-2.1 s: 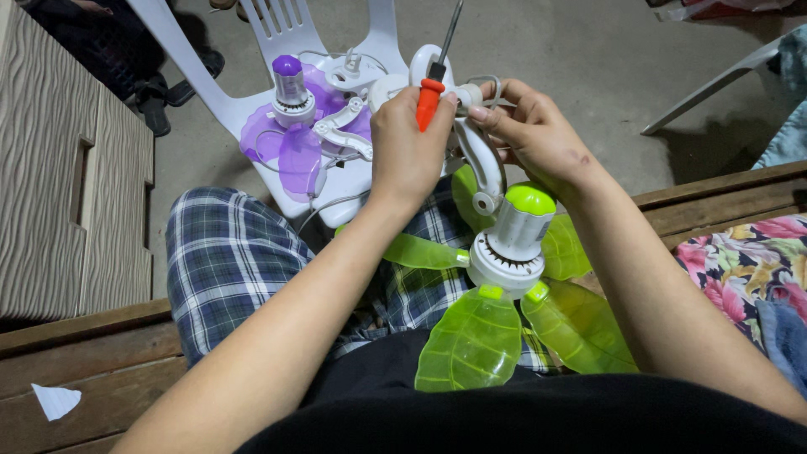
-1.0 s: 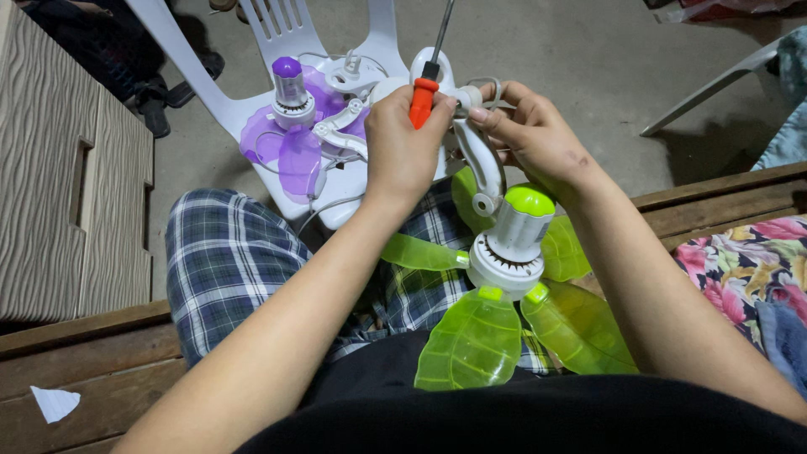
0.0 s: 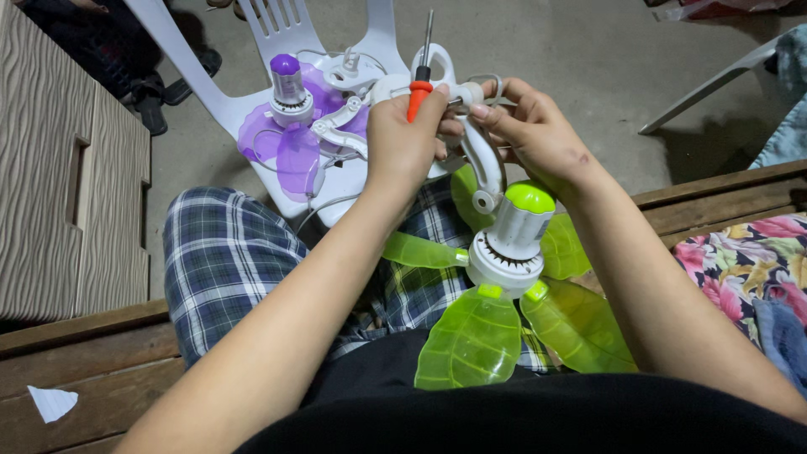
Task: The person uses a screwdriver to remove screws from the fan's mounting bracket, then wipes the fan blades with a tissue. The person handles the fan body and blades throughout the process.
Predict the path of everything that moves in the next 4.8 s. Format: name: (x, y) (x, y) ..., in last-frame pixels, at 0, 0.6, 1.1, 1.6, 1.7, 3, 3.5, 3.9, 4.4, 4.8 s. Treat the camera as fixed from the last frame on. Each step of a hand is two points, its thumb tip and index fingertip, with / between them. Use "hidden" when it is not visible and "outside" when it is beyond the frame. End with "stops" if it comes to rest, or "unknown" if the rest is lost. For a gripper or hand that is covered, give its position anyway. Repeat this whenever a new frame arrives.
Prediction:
orange-handled screwdriver: (421, 82) (432, 79) (428, 76) (449, 76) (451, 74) (437, 80) (417, 76) (442, 80) (427, 76) (404, 83)
white fan clamp bracket: (432, 76) (418, 75) (436, 71) (425, 70) (425, 70) (425, 70) (440, 87) (423, 70) (413, 76) (445, 102)
left hand: (444, 91)/(452, 116) (452, 96)/(433, 120) (456, 89)/(451, 111) (462, 95)/(440, 100) (463, 92)/(441, 101) (454, 100)/(441, 101) (442, 78)/(438, 111) (454, 101)/(437, 96) (442, 83)/(424, 111) (431, 83)/(439, 115)

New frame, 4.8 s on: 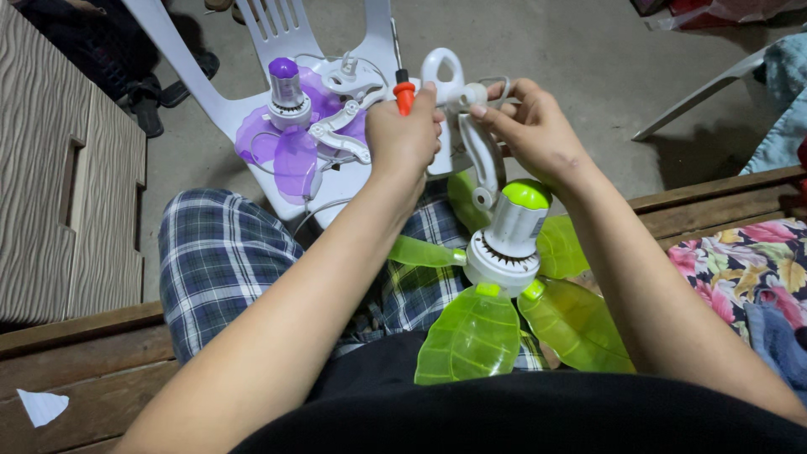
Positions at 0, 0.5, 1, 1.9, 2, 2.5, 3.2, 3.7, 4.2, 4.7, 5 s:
orange-handled screwdriver: (403, 84) (410, 90) (498, 126) (515, 157) (515, 156) (514, 167) (509, 169) stops
white fan clamp bracket: (444, 103) (474, 118) (514, 112) (539, 137) (540, 138) (542, 143) stops
long metal screw: (454, 101) hidden hidden (550, 163) (547, 174) (595, 173) (556, 236) (555, 234) (555, 235) hidden hidden
left hand: (431, 85)/(438, 116) (444, 95)/(444, 120) (531, 140)/(520, 155) (545, 168)/(534, 183) (544, 167)/(534, 181) (541, 175)/(530, 195) (536, 176)/(527, 196) (538, 176)/(529, 195) (538, 177)/(529, 195) (530, 182)/(526, 191) (527, 186)/(526, 194)
right hand: (479, 111)/(485, 99) (504, 120)/(521, 107) (527, 156)/(524, 143) (557, 178)/(554, 159) (555, 182)/(550, 166) (610, 185)/(605, 178) (564, 243)/(567, 238) (558, 238)/(565, 236) (557, 240)/(564, 238) (579, 237)/(579, 231) (579, 194)/(559, 196)

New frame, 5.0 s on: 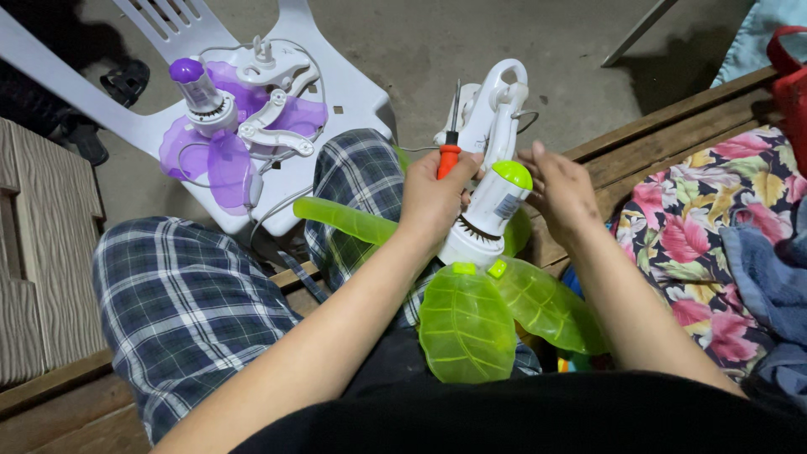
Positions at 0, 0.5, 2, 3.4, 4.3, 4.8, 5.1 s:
green leaf-blade fan: (475, 236) (481, 232) (502, 238) (496, 231) (453, 189) (453, 186) (458, 182)
orange-handled screwdriver: (450, 145) (449, 140) (246, 72) (126, 179) (244, 140) (235, 153) (278, 182)
white fan clamp bracket: (485, 108) (475, 102) (285, 131) (166, 158) (262, 119) (263, 134) (257, 150)
left hand: (476, 156)/(479, 163) (473, 154)/(472, 157) (329, 74)/(272, 88) (141, 142)/(164, 156) (258, 113)/(266, 131) (267, 146)/(254, 152) (295, 180)/(282, 178)
right hand: (540, 150)/(523, 156) (520, 81)/(490, 109) (382, 87)/(382, 146) (442, 51)/(432, 153) (411, 31)/(397, 90) (433, 94)/(416, 99) (440, 83)/(419, 99)

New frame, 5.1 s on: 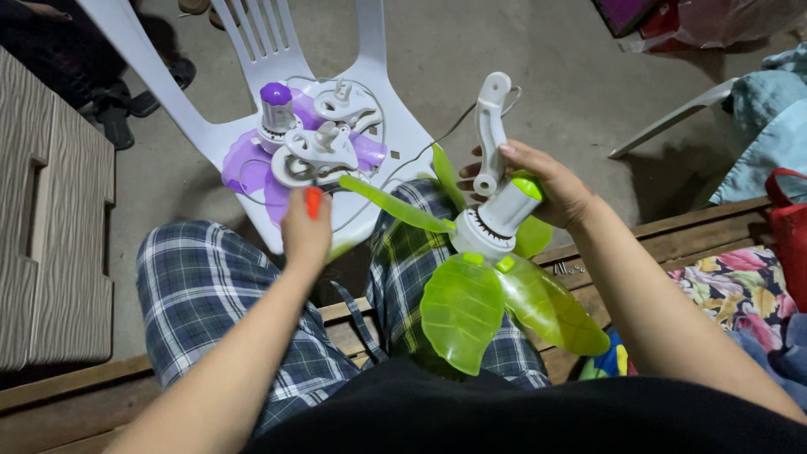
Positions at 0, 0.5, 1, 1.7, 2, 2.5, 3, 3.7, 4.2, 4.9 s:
green leaf-blade fan: (484, 232) (483, 236) (423, 213) (309, 289) (287, 304) (268, 370) stops
orange-handled screwdriver: (313, 197) (337, 210) (334, 227) hidden hidden hidden hidden hidden hidden hidden
green wet wipes pack: hidden hidden outside outside outside outside (48, 363) (190, 292) (227, 263) (265, 264)
left hand: (327, 197)/(313, 192) (317, 226)/(321, 197) (249, 248)/(244, 236) outside outside outside (70, 386)/outside (183, 367)/(49, 289) (97, 324)/(95, 282) (238, 294)/(232, 287)
right hand: (506, 147)/(476, 154) (508, 139)/(482, 153) (447, 87)/(420, 117) (256, 192)/(259, 205) (260, 190)/(259, 197) (162, 389)/(151, 364) (146, 350)/(155, 328) (276, 263)/(238, 268) (326, 242)/(273, 241) (282, 288)/(315, 266)

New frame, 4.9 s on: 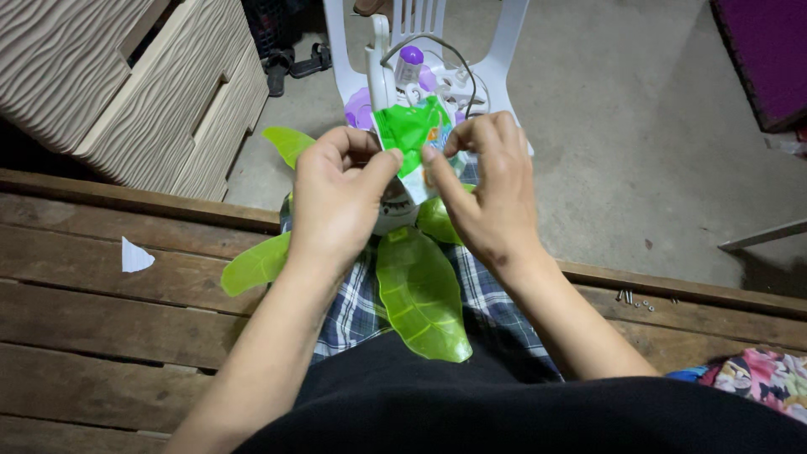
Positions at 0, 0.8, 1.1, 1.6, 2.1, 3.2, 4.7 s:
green wet wipes pack: (414, 143) (396, 156) (405, 156) (411, 169) (413, 170) (412, 185) (410, 175)
left hand: (391, 152)/(386, 149) (343, 147)/(349, 148) (369, 152)/(369, 146) (388, 166)/(383, 163) (395, 168)/(390, 164) (362, 151)/(364, 159) (370, 147)/(372, 152)
right hand: (428, 155)/(455, 150) (461, 156)/(455, 140) (439, 173)/(430, 160) (434, 187)/(433, 170) (431, 192)/(432, 181) (442, 180)/(443, 166) (430, 190)/(434, 174)

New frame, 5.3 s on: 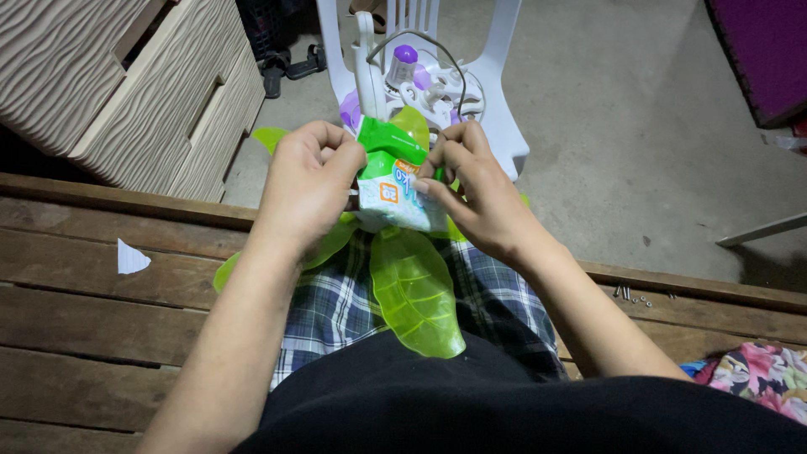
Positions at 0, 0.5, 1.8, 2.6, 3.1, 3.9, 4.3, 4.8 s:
green leaf-blade fan: (391, 228) (391, 228) (391, 228) (391, 228) (391, 228) (391, 171) (432, 172) (451, 142)
green wet wipes pack: (397, 177) (399, 172) (87, 255) (80, 258) stops
white wet wipe: hidden (442, 162) (338, 193) (353, 185) (226, 156) (316, 148) (372, 116) (490, 170)
left hand: (358, 150)/(362, 153) (345, 147)/(348, 149) (96, 268)/(95, 270) (333, 170)/(342, 170) (157, 127)/(190, 107) (312, 134)/(312, 123) (431, 117)/(428, 122) (477, 160)/(476, 160)
right hand: (419, 188)/(431, 173) (468, 152)/(457, 154) (355, 176)/(340, 112) (398, 189)/(399, 143) (400, 163)/(415, 135) (386, 125)/(387, 128) (473, 95)/(448, 125) (500, 86)/(466, 121)

